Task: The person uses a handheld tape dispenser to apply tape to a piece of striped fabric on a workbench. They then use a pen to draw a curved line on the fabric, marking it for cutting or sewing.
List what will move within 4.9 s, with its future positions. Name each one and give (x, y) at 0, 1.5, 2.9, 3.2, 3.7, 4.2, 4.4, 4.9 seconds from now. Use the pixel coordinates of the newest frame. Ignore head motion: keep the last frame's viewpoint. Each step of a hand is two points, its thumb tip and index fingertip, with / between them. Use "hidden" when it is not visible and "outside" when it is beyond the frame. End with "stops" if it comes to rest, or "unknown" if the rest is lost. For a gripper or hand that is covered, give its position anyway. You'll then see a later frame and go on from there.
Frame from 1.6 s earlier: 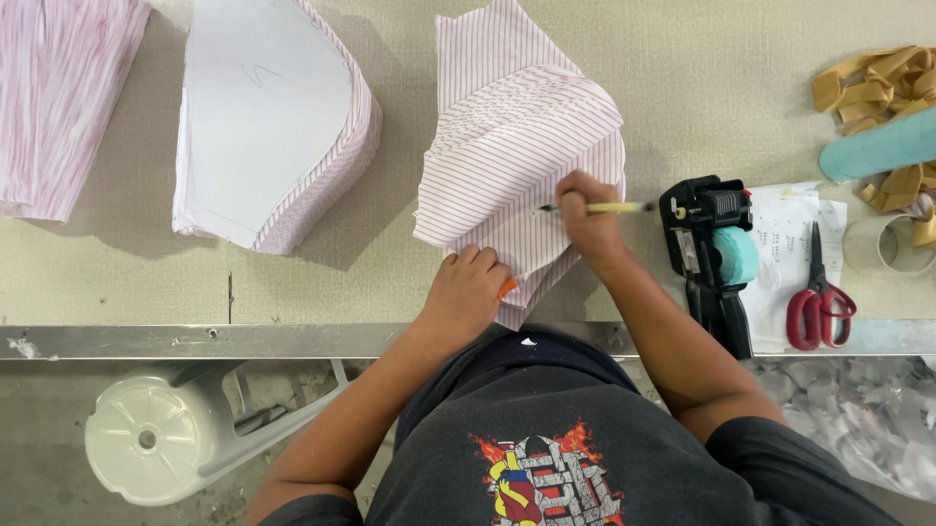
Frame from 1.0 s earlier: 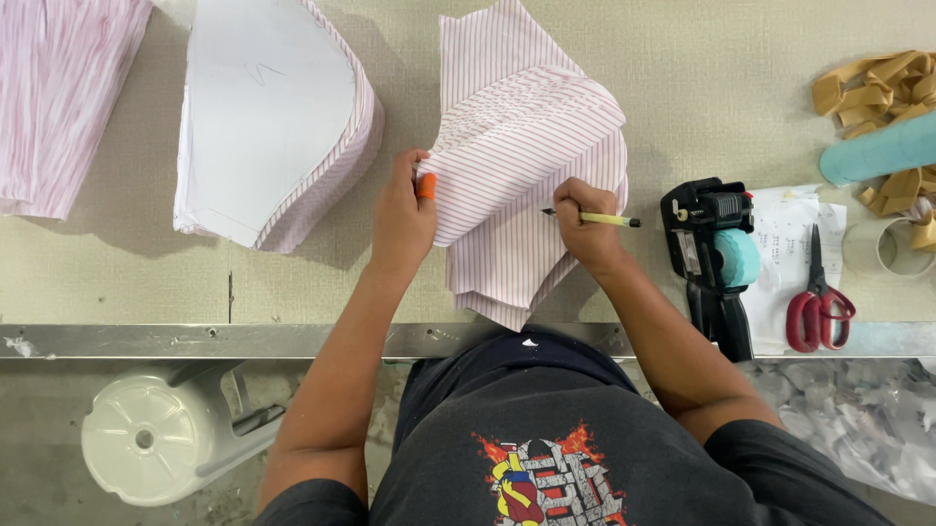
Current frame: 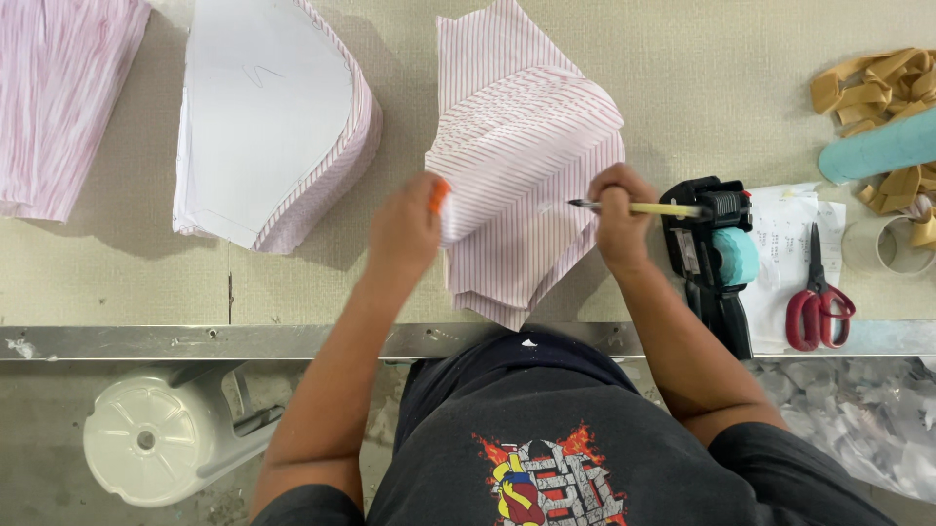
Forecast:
yellow pen with black tip: (632, 207) (598, 218) (593, 216) (588, 217) (638, 213) (592, 218) (588, 218) (631, 214)
left hand: (442, 211)/(445, 195) (422, 169)/(431, 164) (485, 228)/(482, 213) (518, 298)/(498, 277) (461, 229)/(464, 222) (500, 242)/(499, 231) (512, 264)/(504, 253) (489, 274)/(491, 261)
right hand: (604, 193)/(590, 196) (574, 205)/(560, 209) (569, 201)/(556, 206) (568, 203)/(554, 208) (606, 196)/(593, 201) (567, 203)/(554, 210) (566, 205)/(552, 212) (599, 196)/(587, 204)

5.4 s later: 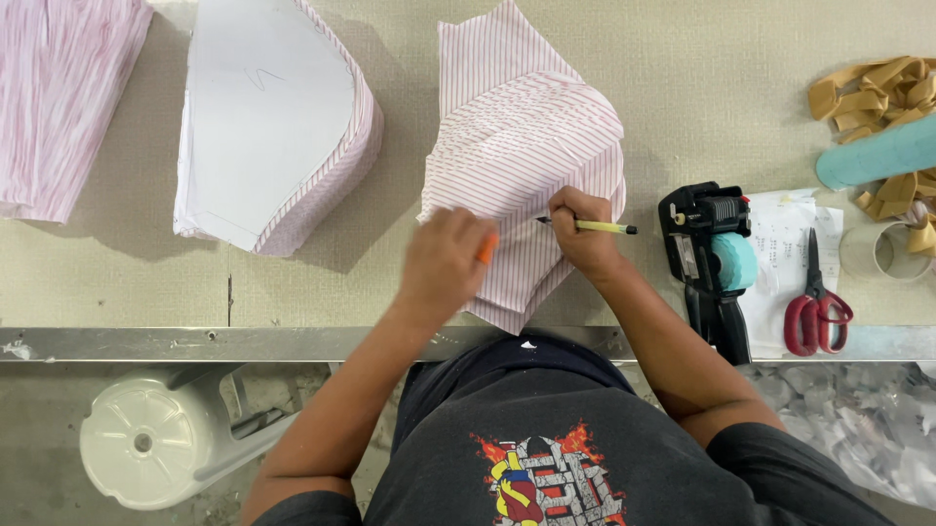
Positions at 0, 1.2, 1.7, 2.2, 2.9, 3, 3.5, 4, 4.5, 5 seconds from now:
yellow pen with black tip: (588, 225) (589, 225) (580, 229) (637, 213) (585, 230) (584, 231) (638, 210) (593, 228) (590, 228) (620, 221)
left hand: (489, 245)/(485, 230) (452, 197)/(449, 185) (515, 299)/(499, 289) (488, 276)/(493, 260) (509, 281)/(504, 266) (510, 290)/(500, 275) (494, 281)/(494, 274) (486, 234)/(485, 225) (513, 291)/(495, 286) (438, 199)/(437, 190)
right hand: (563, 210)/(550, 216) (562, 214)/(549, 222) (557, 214)/(545, 223) (604, 200)/(591, 206) (562, 215)/(548, 222) (560, 217)/(547, 223) (605, 198)/(595, 205) (570, 213)/(557, 218) (567, 212)/(555, 219) (591, 209)/(578, 214)

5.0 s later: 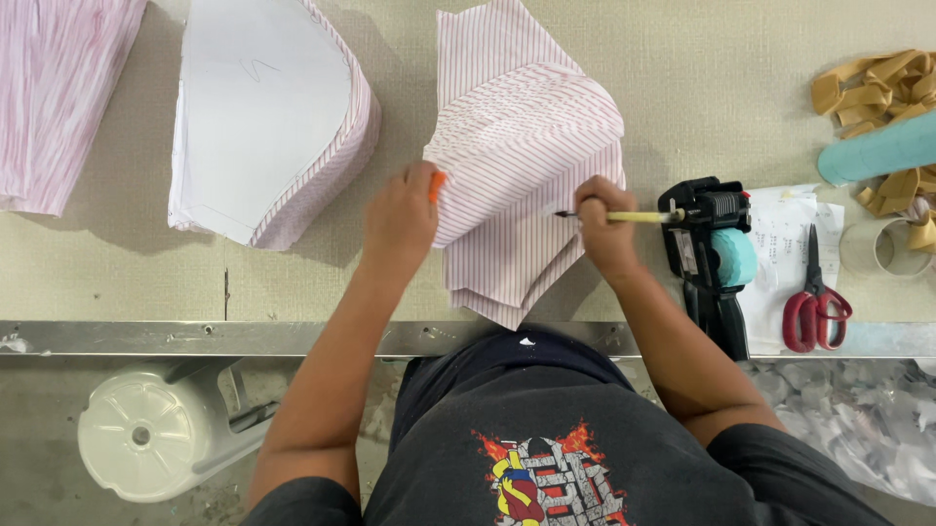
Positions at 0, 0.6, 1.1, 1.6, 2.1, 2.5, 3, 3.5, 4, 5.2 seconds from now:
yellow pen with black tip: (620, 216) (591, 225) (649, 210) (586, 225) (582, 226) (635, 205) (586, 220) (584, 222) (619, 207) (578, 228)
left hand: (436, 192)/(435, 184) (513, 294)/(499, 276) (484, 268)/(489, 256) (499, 264)/(501, 242) (509, 284)/(497, 278) (499, 285)/(498, 278) (499, 285)/(498, 276) (498, 286)/(498, 276) (501, 283)/(500, 275) (504, 285)/(492, 282)
right hand: (591, 204)/(578, 208) (571, 206)/(558, 212) (615, 193)/(603, 198) (562, 210)/(548, 214) (560, 210)/(548, 217) (602, 191)/(592, 199) (561, 206)/(549, 212) (560, 208)/(549, 216) (583, 197)/(572, 203) (556, 213)/(544, 222)

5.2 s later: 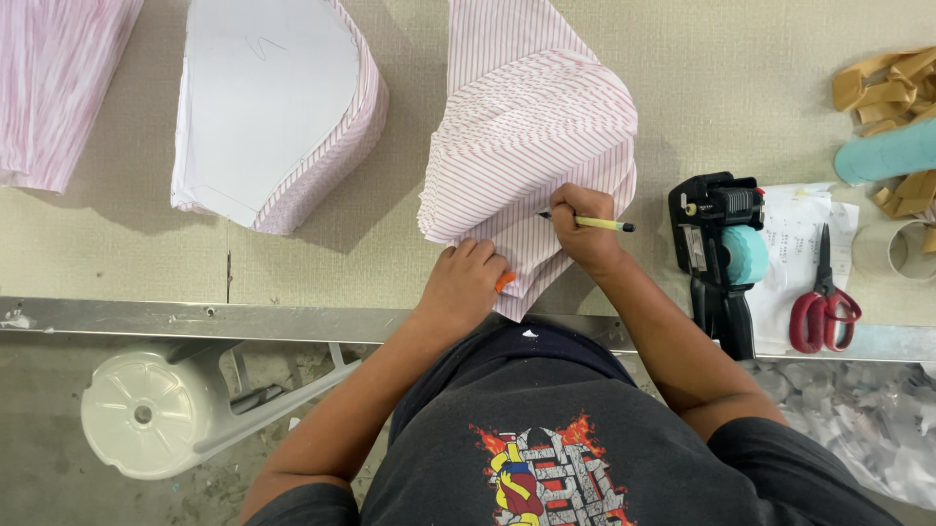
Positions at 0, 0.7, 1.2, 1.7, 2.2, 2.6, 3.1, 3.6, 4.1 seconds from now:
yellow pen with black tip: (586, 221) (598, 220) (593, 218) (633, 221) (590, 217) (585, 221) (600, 221) (591, 221) (586, 221)
left hand: (509, 277)/(497, 273) (456, 176)/(440, 171) (518, 279)/(502, 260) (472, 212)/(465, 209) (516, 264)/(510, 251) (509, 283)/(499, 273) (446, 191)/(448, 186) (452, 194)/(448, 186) (517, 275)/(498, 270)
right hand: (564, 205)/(551, 213) (574, 202)/(561, 209) (570, 202)/(557, 208) (601, 199)/(589, 206) (568, 201)/(555, 206) (566, 202)/(553, 208) (575, 205)/(562, 212) (565, 204)/(553, 212) (565, 202)/(553, 209)

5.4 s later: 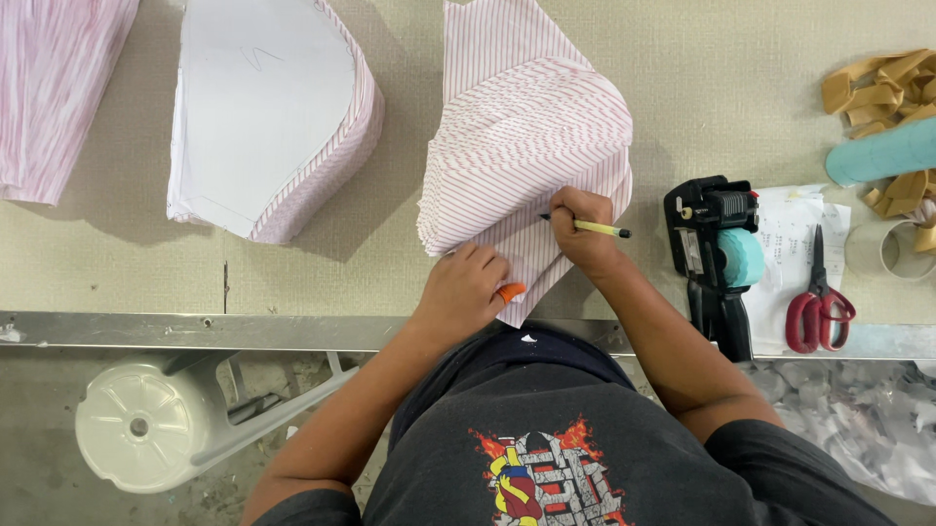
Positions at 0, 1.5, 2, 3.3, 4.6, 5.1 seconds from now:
yellow pen with black tip: (585, 225) (593, 222) (593, 226) (602, 227) (629, 223) (585, 227)
left hand: (517, 289)/(499, 276) (505, 287)/(498, 281) (453, 192)/(441, 188) (450, 188)/(443, 182) (464, 224)/(461, 223) (447, 209)/(445, 205)
right hand: (565, 207)/(552, 214) (571, 205)/(559, 213) (569, 208)/(558, 215) (578, 209)/(565, 215) (598, 209)/(586, 213) (562, 211)/(550, 218)

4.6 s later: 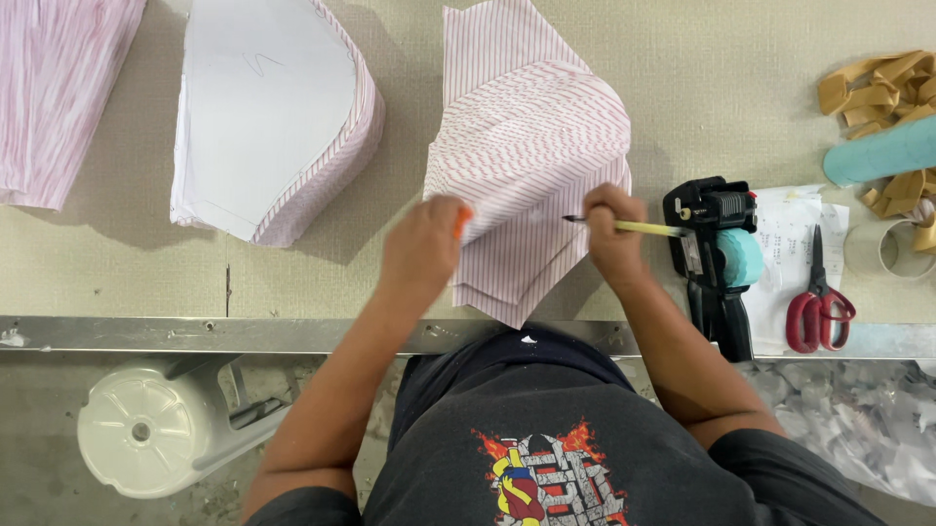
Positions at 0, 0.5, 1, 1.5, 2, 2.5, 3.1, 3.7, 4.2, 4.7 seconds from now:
yellow pen with black tip: (627, 225) (584, 229) (578, 229) (624, 233) (581, 232) (602, 221) (584, 229) (581, 229) (588, 234) (580, 232)
left hand: (464, 227)/(462, 226) (447, 212)/(445, 208) (511, 291)/(496, 283) (481, 250)/(478, 242) (472, 225)/(469, 218) (505, 287)/(500, 279) (471, 206)/(454, 200) (508, 288)/(492, 275) (456, 209)/(453, 204) (512, 289)/(513, 273)
right hand: (597, 211)/(585, 216) (561, 213)/(550, 221) (557, 213)/(546, 221) (592, 214)/(579, 219) (560, 216)/(547, 223) (574, 208)/(563, 215) (560, 214)/(548, 222) stops

